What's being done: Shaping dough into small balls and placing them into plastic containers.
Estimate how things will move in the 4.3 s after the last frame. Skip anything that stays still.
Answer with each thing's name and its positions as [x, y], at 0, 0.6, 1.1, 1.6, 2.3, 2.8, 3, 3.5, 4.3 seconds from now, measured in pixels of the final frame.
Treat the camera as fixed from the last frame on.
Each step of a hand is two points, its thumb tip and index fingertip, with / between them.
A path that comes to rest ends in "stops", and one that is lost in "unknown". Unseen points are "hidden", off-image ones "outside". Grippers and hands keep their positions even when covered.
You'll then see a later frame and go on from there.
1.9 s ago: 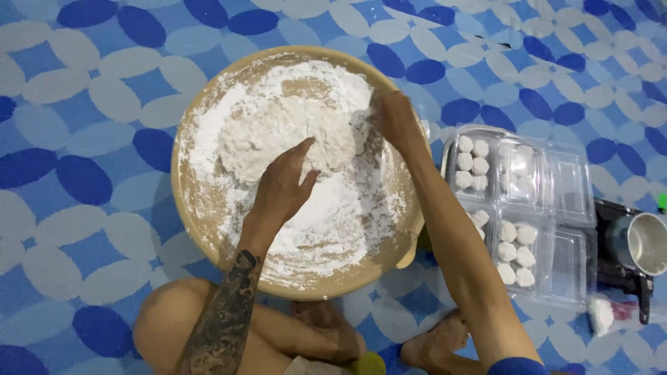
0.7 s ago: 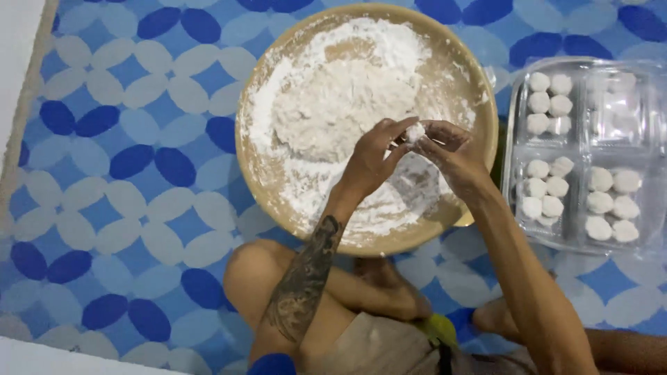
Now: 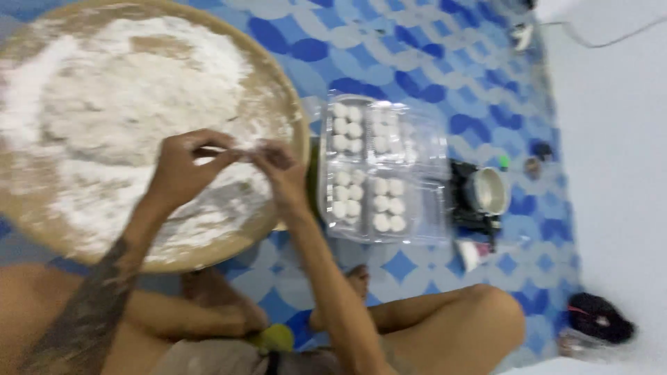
small white dough ball: [246, 146] [268, 141] [287, 137] [287, 150] [287, 151] [287, 153] [291, 148] [283, 147] [287, 155]
left hand: [238, 159]/[235, 148] [257, 161]/[246, 143] [274, 140]/[271, 126] [280, 145]/[279, 134] [276, 148]/[276, 139] [278, 156]/[272, 141] [283, 151]/[283, 137] [277, 151]/[275, 139] [278, 153]/[275, 140]
right hand: [252, 159]/[261, 145] [265, 162]/[264, 152] [295, 151]/[294, 133] [287, 149]/[293, 140] [281, 159]/[296, 141] [291, 150]/[302, 139] [282, 154]/[290, 145] [285, 145]/[289, 142] [283, 157]/[286, 143]

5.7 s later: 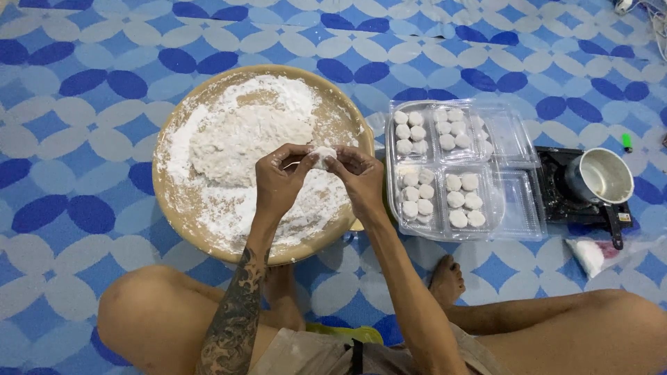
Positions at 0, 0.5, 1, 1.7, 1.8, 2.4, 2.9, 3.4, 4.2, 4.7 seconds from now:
metal tray stacked with clear containers of dough balls: [442, 169] [442, 169] [442, 169] [431, 164] [428, 163] [429, 158] [431, 155] [433, 155] [434, 159] [438, 159]
small white dough ball: [323, 156] [400, 139] [446, 129] [478, 112] stops
left hand: [315, 156]/[313, 152] [353, 157]/[345, 144] [411, 166]/[403, 145] [394, 154]/[376, 163] [392, 151]/[374, 164] [386, 141]/[366, 156] [393, 147]/[383, 151] [392, 139]/[375, 141] [382, 133]/[383, 117] [379, 148]/[376, 149]
right hand: [325, 159]/[334, 150] [379, 146]/[390, 140] [419, 142]/[421, 135] [523, 182]/[517, 182] [513, 182]/[509, 178] [498, 179]/[495, 166] [497, 177]/[498, 173] [498, 181]/[504, 176] [502, 183]/[501, 173] [505, 181]/[504, 172]

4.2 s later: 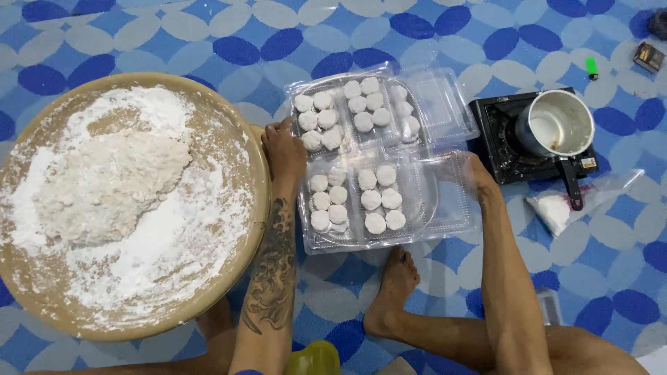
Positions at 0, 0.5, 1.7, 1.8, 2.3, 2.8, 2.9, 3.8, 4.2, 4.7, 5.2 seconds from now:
metal tray stacked with clear containers of dough balls: [362, 157] [364, 158] [370, 155] [369, 156] [369, 152] [346, 133] [323, 130] outside outside outside outside
left hand: [294, 140]/[293, 119] [294, 158]/[293, 158] [303, 148]/[289, 151] [304, 147]/[287, 150] [294, 139]/[291, 143] [264, 113]/[260, 140] [244, 110]/[239, 138] outside outside outside outside
right hand: [442, 173]/[442, 159] [442, 174]/[442, 162] [441, 175]/[443, 169] [444, 173]/[446, 167] [442, 164]/[446, 158] [413, 127]/[419, 122] [393, 124]/[399, 117] [81, 229]/[81, 212] [29, 296]/[34, 290] outside/[16, 336] [67, 288]/[83, 275]

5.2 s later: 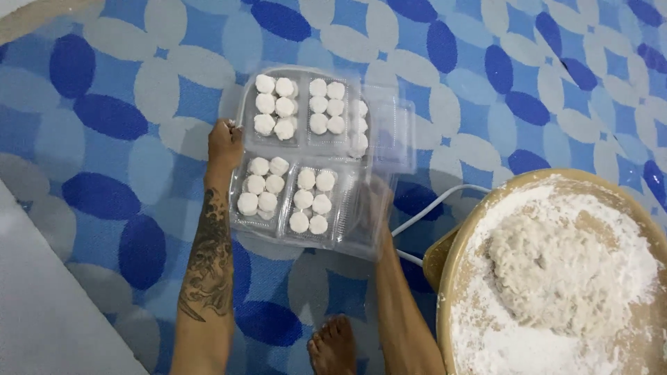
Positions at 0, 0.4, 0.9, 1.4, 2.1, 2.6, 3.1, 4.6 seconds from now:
metal tray stacked with clear containers of dough balls: [302, 155] [294, 156] [298, 158] [335, 137] [351, 146] [340, 139] [358, 129] [358, 129]
left hand: [238, 126]/[233, 127] [229, 139]/[226, 135] [234, 210]/[233, 210] [258, 153]/[263, 148] [264, 163]/[270, 172] [267, 166]/[264, 160] [271, 160]/[237, 140] [529, 306]/[526, 276]
right hand: [357, 180]/[365, 181] [356, 172]/[364, 181] [364, 204]/[365, 211] [363, 207]/[368, 212] [326, 255]/[329, 249] [340, 237]/[348, 227] [317, 272]/[309, 254] [575, 253]/[578, 245]

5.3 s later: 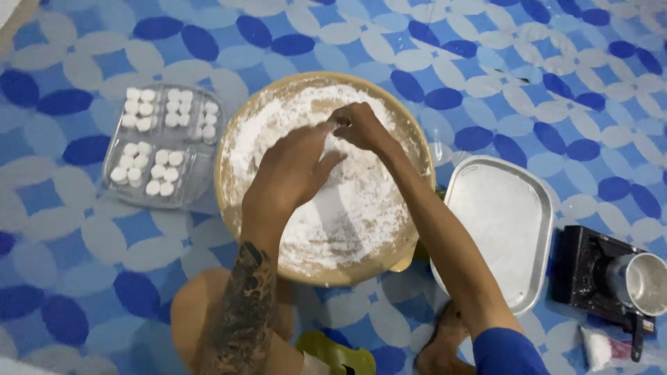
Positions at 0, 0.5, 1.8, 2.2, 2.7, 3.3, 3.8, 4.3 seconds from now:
round tan basin of dough and flour: [324, 179] [324, 179] [324, 179] [324, 179] [317, 160] [332, 164] [343, 165] [325, 171]
empty silver metal tray: [495, 234] [495, 234] [495, 234] [495, 234] [496, 212] [495, 226] [485, 222] [483, 233]
left hand: [339, 155]/[329, 125] [315, 149]/[306, 124] [315, 171]/[306, 152] [386, 217]/[387, 202] [236, 133]/[219, 143] [239, 135]/[239, 150] [252, 133]/[244, 147] [312, 144]/[304, 120]
right hand: [336, 135]/[331, 124] [316, 109]/[314, 103] [350, 175]/[347, 164] [456, 253]/[448, 257] [469, 270]/[458, 258] [456, 281]/[444, 272] [431, 295]/[422, 291] [393, 312]/[390, 316]

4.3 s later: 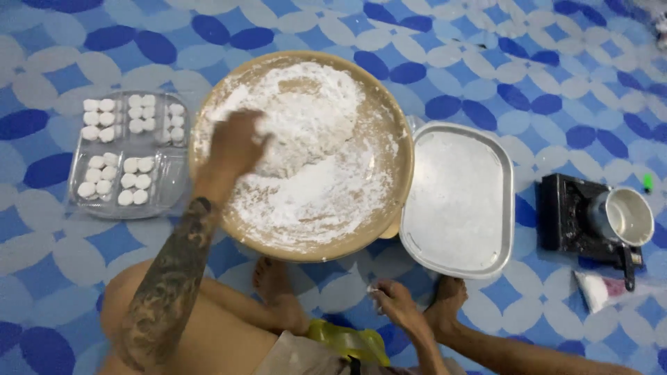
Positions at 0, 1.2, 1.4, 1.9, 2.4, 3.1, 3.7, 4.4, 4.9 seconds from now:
small white dough piece: hidden hidden [333, 135] [338, 138] [344, 140] [355, 124] [384, 148] hidden hidden
left hand: [272, 137]/[262, 115] [280, 150]/[298, 126] [285, 146]/[301, 130] [287, 146]/[301, 131] [284, 149]/[299, 132] [287, 151]/[302, 134] [290, 151]/[302, 131] [299, 197]/[299, 170] [296, 190]/[292, 167]
right hand: [375, 291]/[372, 296] [320, 138]/[319, 127] [329, 143]/[328, 132] [326, 151]/[318, 140] [343, 147]/[339, 135] [351, 134]/[351, 123] [381, 159]/[388, 158] [338, 188]/[341, 190] [337, 189]/[338, 180]

